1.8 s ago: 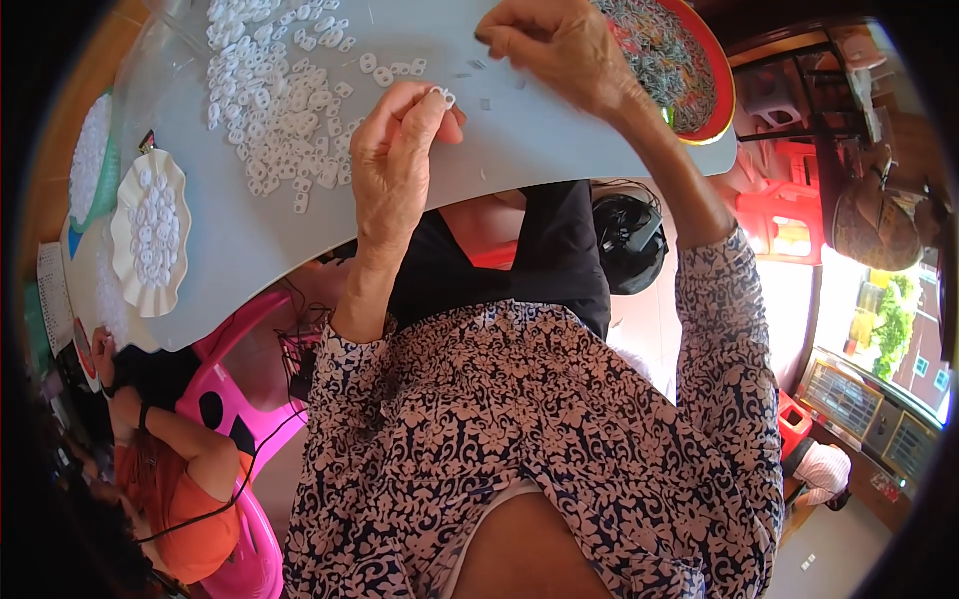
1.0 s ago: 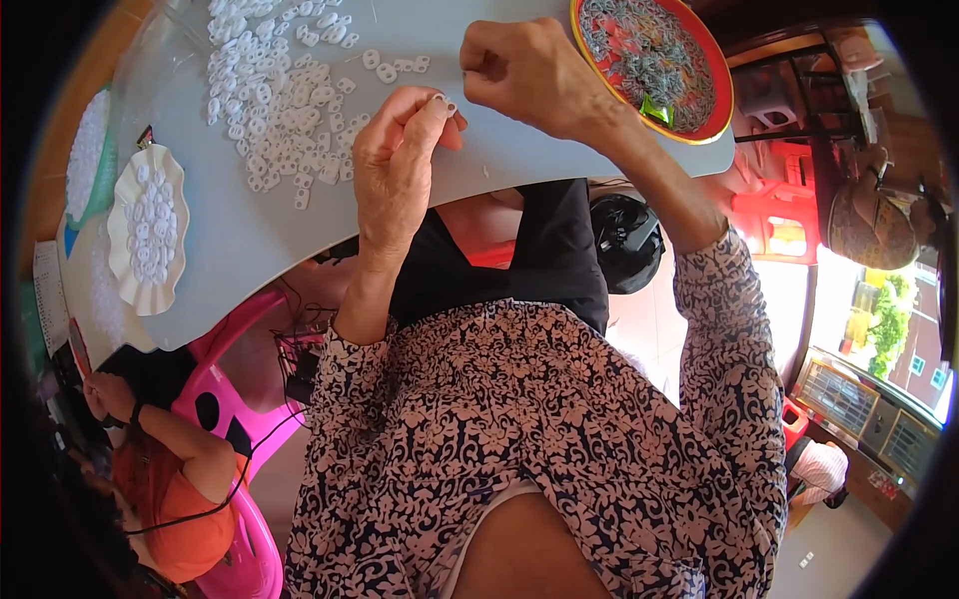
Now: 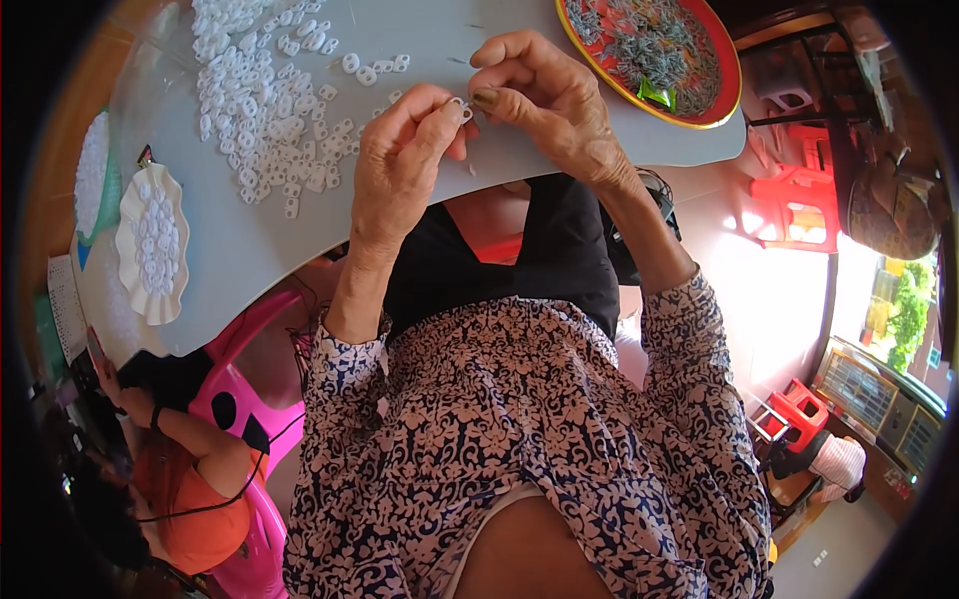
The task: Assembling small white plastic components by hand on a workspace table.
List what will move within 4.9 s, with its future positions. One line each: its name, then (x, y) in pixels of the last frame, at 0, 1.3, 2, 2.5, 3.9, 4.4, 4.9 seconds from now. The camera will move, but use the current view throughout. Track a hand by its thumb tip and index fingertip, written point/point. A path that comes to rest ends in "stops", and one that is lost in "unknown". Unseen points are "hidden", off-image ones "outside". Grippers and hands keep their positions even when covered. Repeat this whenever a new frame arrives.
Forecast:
white plastic oval shell: (463, 111) (468, 107) (472, 108) (468, 97) (470, 85) (479, 72) (467, 80)
white plastic oval cover: (366, 75) (366, 75) (366, 75) (366, 75) (392, 55) (449, 76) (460, 44)
left hand: (453, 104)/(466, 123) (467, 107)/(473, 116) (470, 111)/(473, 119) (469, 102)/(478, 106) (383, 70)/(384, 68) (450, 83)/(452, 95) (438, 51)/(467, 52)
right hand: (486, 97)/(478, 64) (478, 80)/(473, 91) (477, 84)/(477, 95) (474, 87)/(474, 95) (476, 82)/(468, 80) (488, 69)/(472, 65) (478, 78)/(484, 53)

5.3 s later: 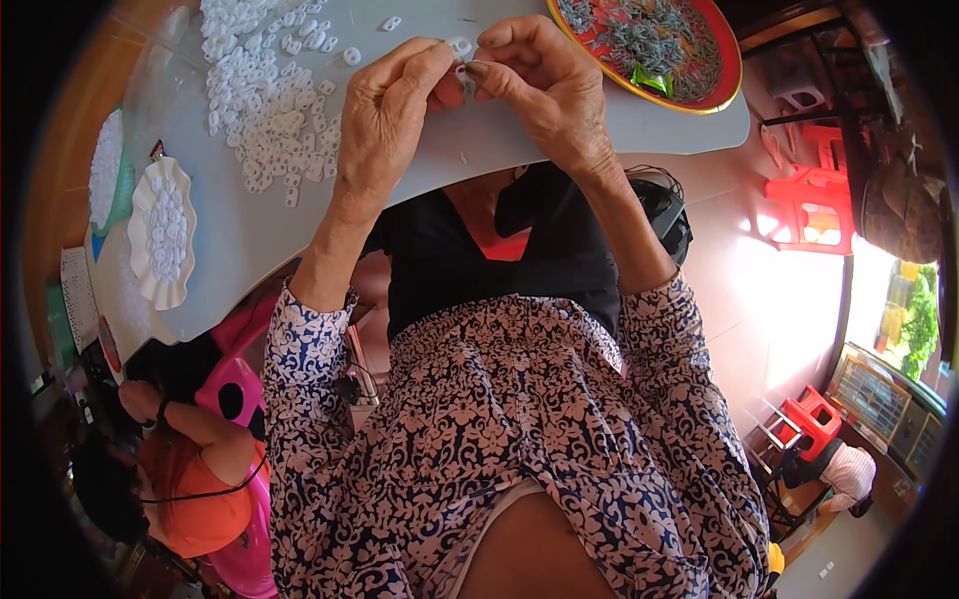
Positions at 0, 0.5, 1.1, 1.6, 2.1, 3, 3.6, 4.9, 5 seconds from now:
white plastic oval cover: (458, 46) (465, 54) (461, 67) (464, 81) (469, 90) hidden hidden hidden hidden
white plastic oval shell: hidden hidden hidden hidden hidden hidden hidden (373, 56) (357, 98)
left hand: (443, 48)/(459, 66) (451, 54)/(456, 71) (444, 62)/(445, 81) (442, 78)/(454, 99) (446, 86)/(453, 112) (451, 113)/(461, 124) (477, 110)/(490, 125) (428, 96)/(449, 111) (444, 108)/(458, 124)
right hand: (478, 70)/(485, 45) (480, 67)/(484, 43) (449, 103)/(455, 55) (451, 107)/(458, 79) (454, 108)/(461, 87) outside (353, 32)/(357, 28) (390, 33)/(391, 38) (388, 44)/(390, 47)

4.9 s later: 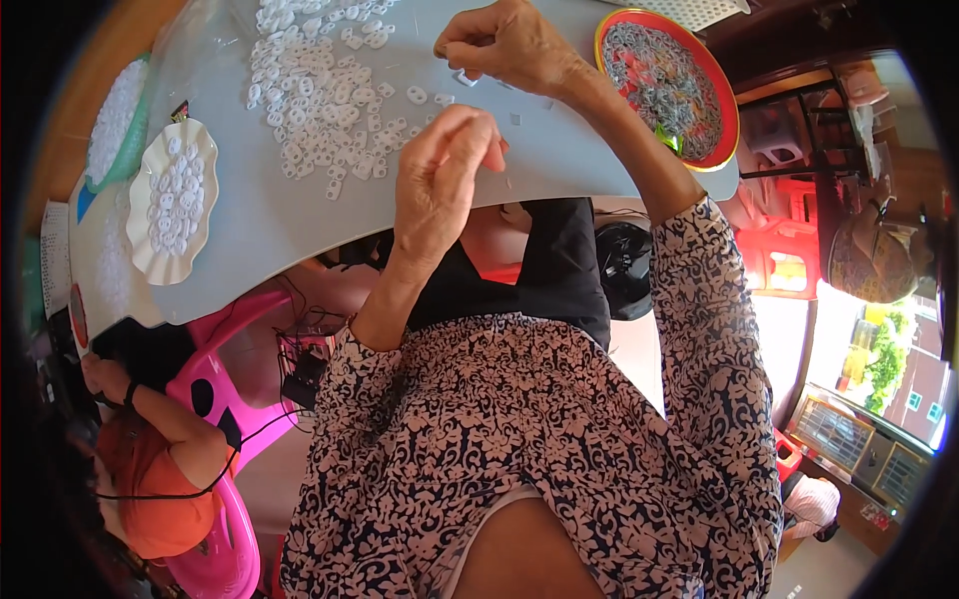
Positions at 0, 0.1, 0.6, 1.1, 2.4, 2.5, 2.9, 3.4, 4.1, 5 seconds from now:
white plastic oval shell: (466, 76) (441, 110) (441, 110) (463, 107) (490, 120) (489, 118) (487, 116) (475, 117) (485, 133) (523, 122)
left hand: (491, 124)/(501, 140) (501, 137)/(506, 153) (498, 161)/(502, 173) (427, 103)/(458, 131) (477, 120)/(488, 127) (478, 119)/(488, 127) (448, 102)/(484, 126) (446, 110)/(464, 114) (463, 127)/(474, 128) (501, 121)/(505, 127)
right hand: (452, 54)/(449, 59) (447, 65)/(445, 67) (447, 86)/(454, 82) (466, 95)/(463, 96) (489, 109)/(486, 110) (488, 111)/(484, 112) (484, 107)/(483, 101) (524, 92)/(525, 87) (516, 109)/(516, 105) (523, 110)/(517, 95)

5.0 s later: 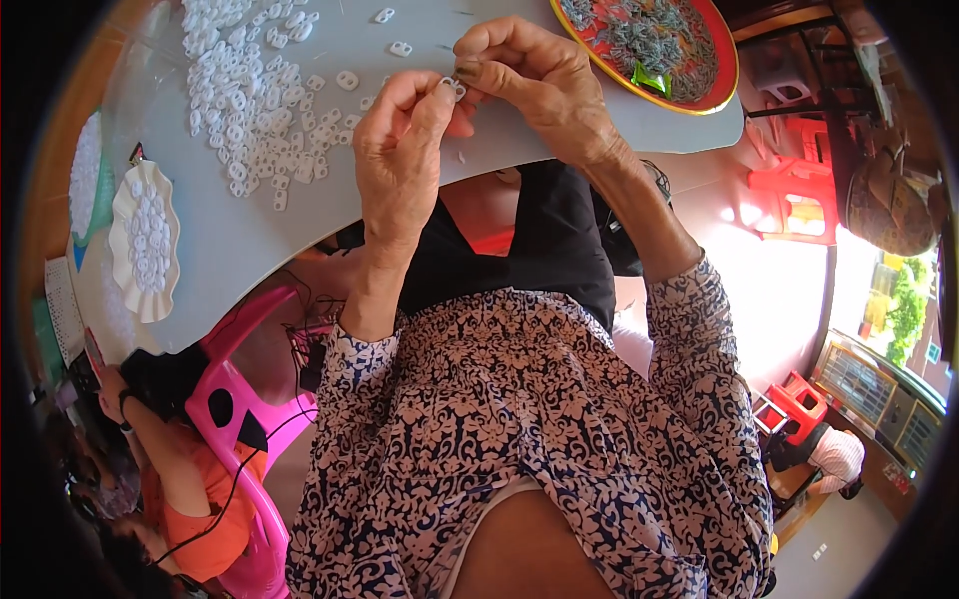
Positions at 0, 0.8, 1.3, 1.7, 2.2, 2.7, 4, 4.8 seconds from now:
white plastic oval shell: (454, 88) (462, 91) (461, 86) (468, 94) (463, 91) (472, 80) (474, 69) (463, 77)
white plastic oval cover: (346, 79) (346, 79) (346, 79) (346, 79) (346, 79) (351, 75) (439, 54) (450, 52)
left hand: (447, 87)/(456, 92) (453, 90)/(466, 92) (457, 87)/(466, 92) (465, 95)/(474, 98) (443, 91)/(455, 92) (336, 86)/(347, 59) (428, 63)/(429, 48) (436, 54)/(438, 39)
right hand: (471, 70)/(462, 54) (472, 74)/(466, 79) (464, 67)/(465, 79) (471, 76)/(471, 85) (472, 81)/(467, 83) (477, 72)/(468, 76) (482, 68)/(466, 58) (475, 76)/(471, 46)

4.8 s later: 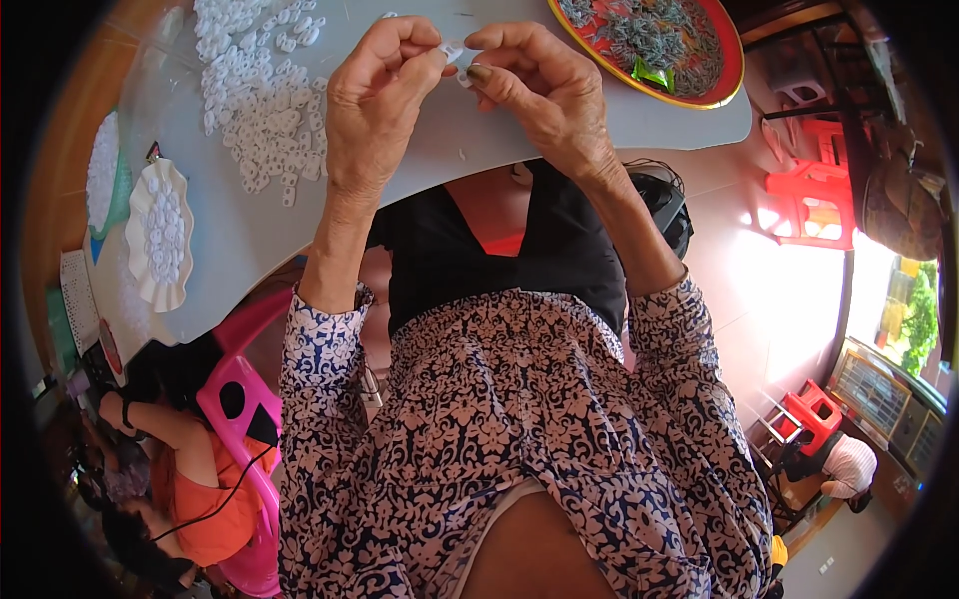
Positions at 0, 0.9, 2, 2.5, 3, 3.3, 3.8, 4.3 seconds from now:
white plastic oval shell: (465, 76) (461, 70) (474, 81) (476, 81) (475, 73) (485, 60) hidden hidden
white plastic oval cover: (451, 52) (458, 58) (474, 77) (476, 78) (475, 70) (485, 57) hidden hidden
left hand: (437, 54)/(440, 40) (440, 52)/(447, 74) (455, 68)/(458, 94) (457, 70)/(457, 101) (460, 71)/(465, 90) (461, 83)/(462, 96) (434, 110)/(448, 134) (484, 115)/(484, 132)
right hand: (476, 75)/(472, 46) (467, 82)/(460, 46) (471, 99)/(472, 71) (471, 97)/(475, 76) (482, 73)/(474, 67) (491, 56)/(486, 45) outside (343, 25)/(349, 11)

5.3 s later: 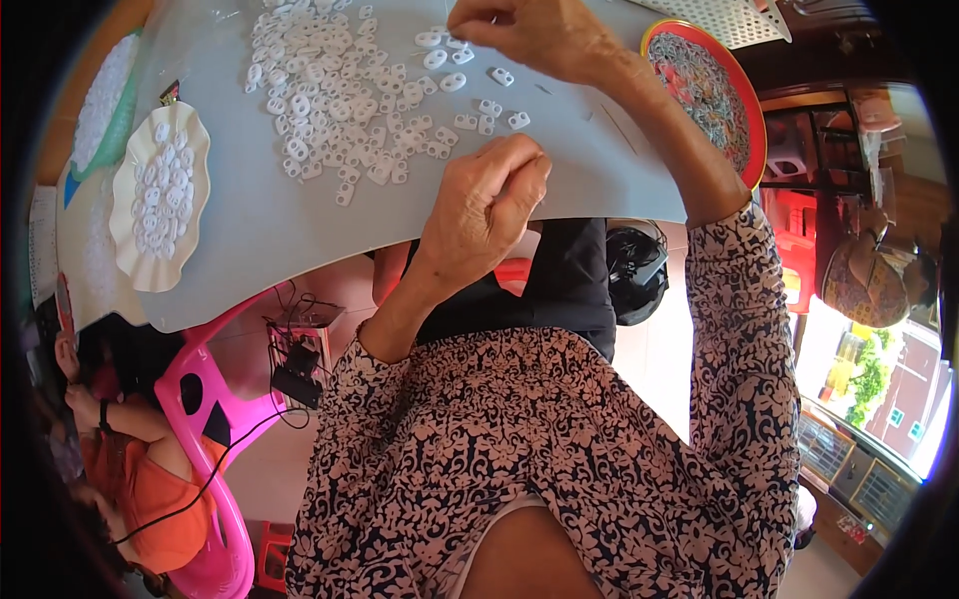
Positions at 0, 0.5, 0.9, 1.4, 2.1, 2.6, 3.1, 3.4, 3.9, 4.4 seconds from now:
white plastic oval shell: (453, 81) (453, 81) (453, 81) hidden hidden (536, 108) (541, 106) (543, 122) (533, 134) (535, 134)
left hand: (542, 171)/(537, 175) (519, 158)/(518, 167) (521, 156)/(515, 165) (465, 59)/(466, 45) (480, 81)/(490, 71) (529, 118)/(545, 93) (544, 116)/(543, 115) (537, 116)/(538, 123) (528, 126)/(521, 139) (528, 128)/(518, 142)
right hand: (468, 30)/(468, 28) (544, 77)/(539, 69) (534, 70)/(536, 63) (535, 112)/(525, 96) (537, 117)/(536, 109) (545, 117)/(536, 105) (559, 109)/(544, 107) (557, 103)/(543, 97) (550, 119)/(540, 116) (552, 117)/(551, 98)

